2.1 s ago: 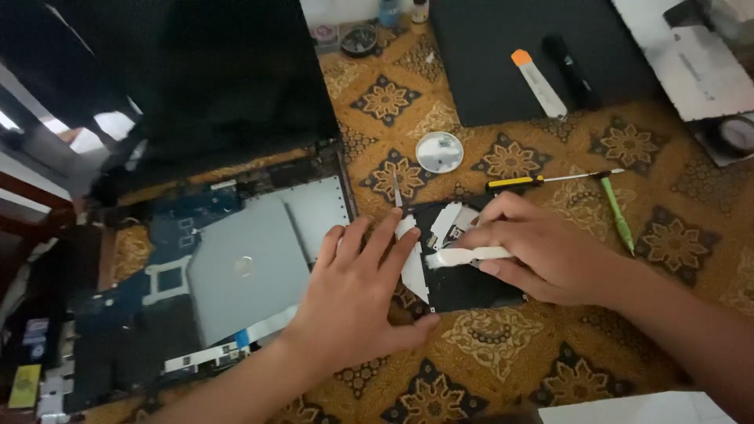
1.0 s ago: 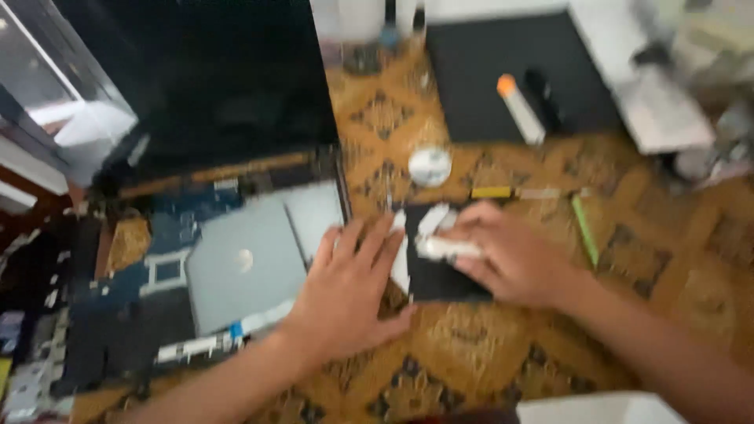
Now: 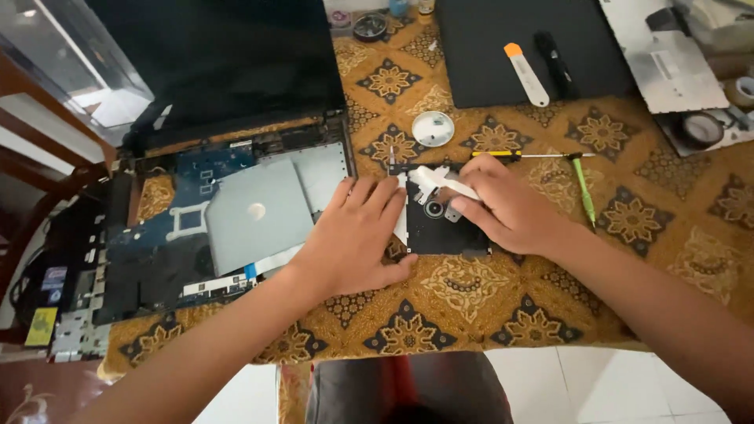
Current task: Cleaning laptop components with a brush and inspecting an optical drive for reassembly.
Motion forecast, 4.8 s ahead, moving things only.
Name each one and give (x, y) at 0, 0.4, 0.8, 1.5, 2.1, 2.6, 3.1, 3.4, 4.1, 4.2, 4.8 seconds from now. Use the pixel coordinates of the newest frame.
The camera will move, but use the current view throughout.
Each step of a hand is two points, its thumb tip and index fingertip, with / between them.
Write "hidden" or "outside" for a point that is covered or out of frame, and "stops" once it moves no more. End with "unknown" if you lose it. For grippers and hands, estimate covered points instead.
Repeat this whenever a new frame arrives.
white toothbrush: (469, 193) (467, 196) (458, 206) (473, 202) (497, 207) (499, 200) (501, 188) (495, 183) (484, 189) (487, 182) (479, 180)
left hand: (418, 257)/(400, 196) (417, 259)/(399, 193) (418, 260)/(386, 209) (417, 260)/(397, 193) (421, 255)/(408, 188) stops
right hand: (456, 201)/(463, 199) (454, 206)/(442, 187) (446, 211)/(433, 192) (463, 220)/(463, 204) (509, 206)/(502, 210) (514, 198)/(505, 199) (517, 189)/(509, 186) (506, 185)/(500, 184) (491, 195)/(486, 187) (494, 186)/(490, 180) (487, 189)/(480, 180)

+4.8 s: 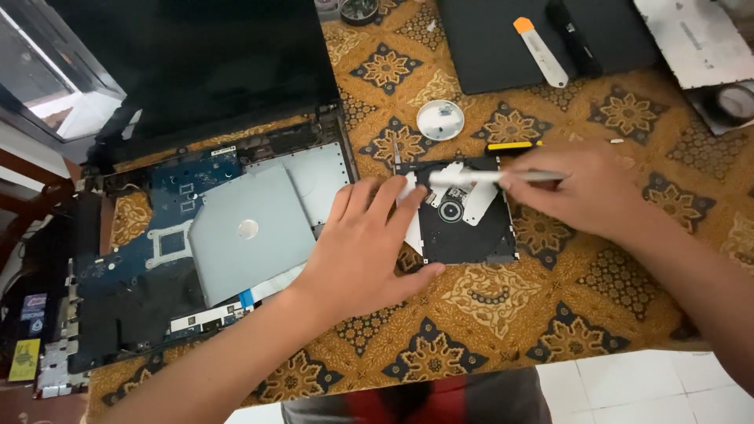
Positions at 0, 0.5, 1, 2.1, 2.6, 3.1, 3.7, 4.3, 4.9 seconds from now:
white toothbrush: (497, 175) (474, 180) (467, 166) (475, 193) (479, 185) (467, 204) (459, 178) (474, 155) (532, 173)
left hand: (442, 267)/(419, 190) (446, 266)/(403, 176) (444, 268)/(403, 173) (446, 267)/(403, 174) (444, 268)/(402, 174) (446, 268)/(398, 172) (444, 273)/(393, 165) (446, 274)/(394, 161) (446, 278)/(399, 170)
right hand: (508, 185)/(499, 175) (486, 184)/(471, 184) (474, 175)/(465, 166) (486, 195)/(469, 196) (494, 185)/(476, 183) (488, 205)/(468, 198) (479, 185)/(463, 173) (495, 154)/(482, 144) (558, 181)/(539, 157)

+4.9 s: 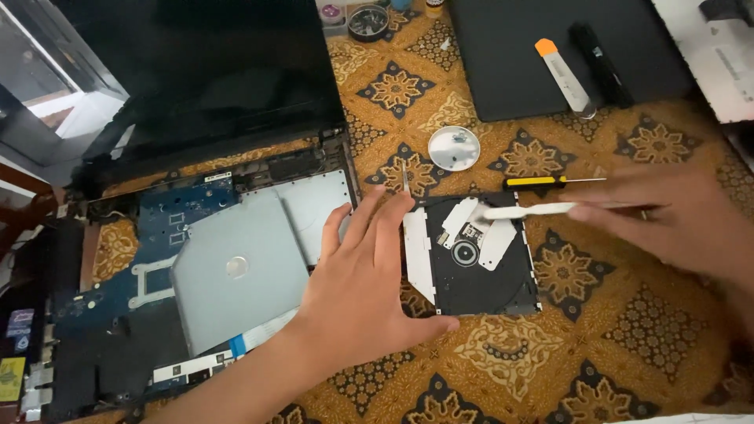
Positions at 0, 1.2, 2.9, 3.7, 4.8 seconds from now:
white toothbrush: (554, 208) (600, 226) (667, 117) (673, 121) outside
optical drive body with black tray: (471, 253) (474, 252) (506, 326) stops
gray metal optical drive cover: (238, 269) (238, 269) (238, 269) (213, 282) (500, 265)
left hand: (459, 327)/(409, 204) (460, 326)/(407, 205) (265, 323)/(220, 207) (188, 275)/(167, 188) (448, 233)/(471, 216)
right hand: (583, 219)/(562, 191) (628, 226)/(594, 207) (656, 147)/(655, 132) (641, 162)/(634, 137) (563, 243)/(547, 240)

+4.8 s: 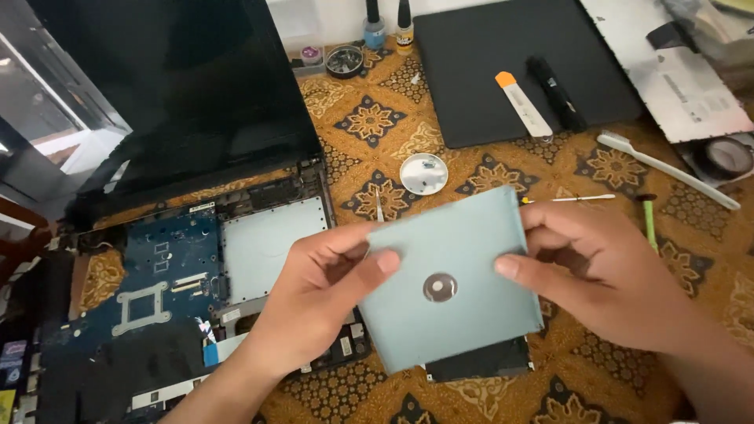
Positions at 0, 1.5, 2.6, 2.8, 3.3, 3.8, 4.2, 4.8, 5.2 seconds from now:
white toothbrush: (668, 170) (405, 256) (470, 330) (451, 312) (582, 222) (499, 248) (513, 177) (527, 180) (579, 177)
gray metal optical drive cover: (445, 285) (403, 274) (388, 241) (389, 242) (381, 232) (415, 261) (417, 270) (400, 255) (388, 248)
left hand: (392, 256)/(419, 240) (334, 224)/(420, 230) (305, 208)/(380, 198) (286, 210)/(387, 197) (297, 212)/(369, 190) (375, 263)/(398, 226) (378, 271)/(404, 232) (368, 272)/(390, 220) (358, 269)/(380, 213)
right hand: (503, 262)/(493, 260) (435, 267)/(415, 260) (496, 331)/(463, 317) (493, 322)/(461, 312) (605, 248)/(582, 227) (537, 279)/(493, 237) (539, 191)/(517, 173) (558, 197)/(535, 165) (603, 180)/(587, 160)

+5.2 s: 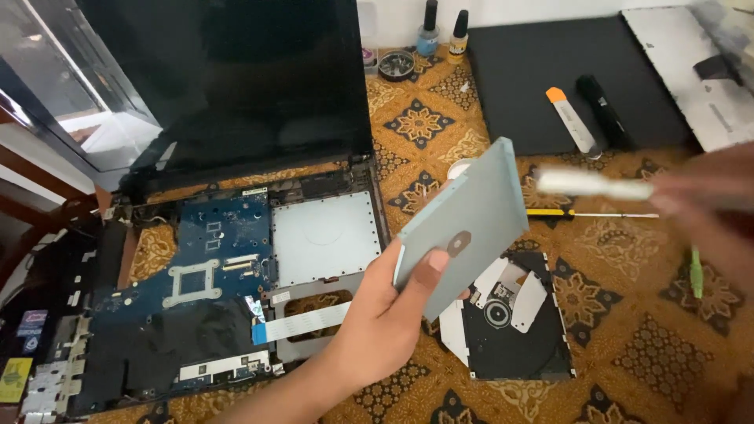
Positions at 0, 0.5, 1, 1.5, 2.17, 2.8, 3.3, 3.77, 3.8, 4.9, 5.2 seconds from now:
white toothbrush: (636, 191) (676, 227) (684, 250) stops
optical drive body with black tray: (507, 314) (507, 314) (507, 314) (507, 314) (510, 324) (491, 331) (492, 330) (494, 333) (495, 332) (512, 335) (521, 336)
gray metal optical drive cover: (461, 240) (526, 285) (514, 293) (565, 285) (577, 286) (539, 322) (505, 322) (507, 323) (508, 324) (522, 322) (519, 329)
left hand: (438, 255)/(447, 207) (476, 287)/(531, 298) (495, 310)/(514, 299) (405, 264)/(431, 247) (449, 351)/(455, 276) (451, 354)/(458, 265) (428, 302)/(451, 256) (449, 305)/(453, 278) (450, 306)/(453, 277) (510, 390)/(481, 261) (506, 403)/(485, 274)
right hand: (661, 195)/(644, 176) (695, 226)/(689, 202) (565, 254)/(521, 202) (613, 288)/(593, 227) (625, 279)/(598, 223) (593, 307)/(584, 255) (553, 304)/(550, 246) (524, 319)/(558, 257) (523, 319)/(559, 256) (558, 396)/(583, 305) (549, 404)/(583, 312)

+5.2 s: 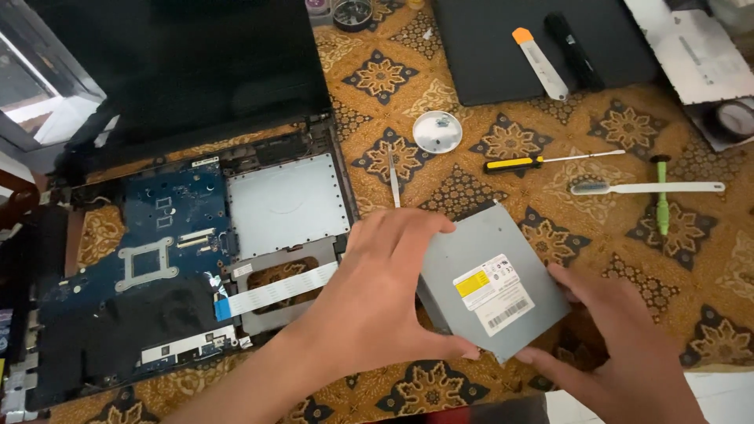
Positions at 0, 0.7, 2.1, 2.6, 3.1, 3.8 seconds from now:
optical drive body with black tray: (485, 285) (485, 279) (489, 269) (493, 258) (489, 245) (479, 234)
gray metal optical drive cover: (491, 281) (486, 277) (489, 256) (491, 242) (489, 232) (482, 161)
left hand: (476, 353)/(452, 228) (457, 350)/(442, 229) (451, 313)/(442, 246) (424, 277)/(438, 241) (449, 271)/(440, 245) (411, 235)/(395, 271)
right hand: (523, 351)/(555, 261) (519, 321)/(546, 251) (545, 289)/(549, 243) (536, 265)/(547, 228) (567, 231)/(548, 206) (514, 217)/(495, 185)

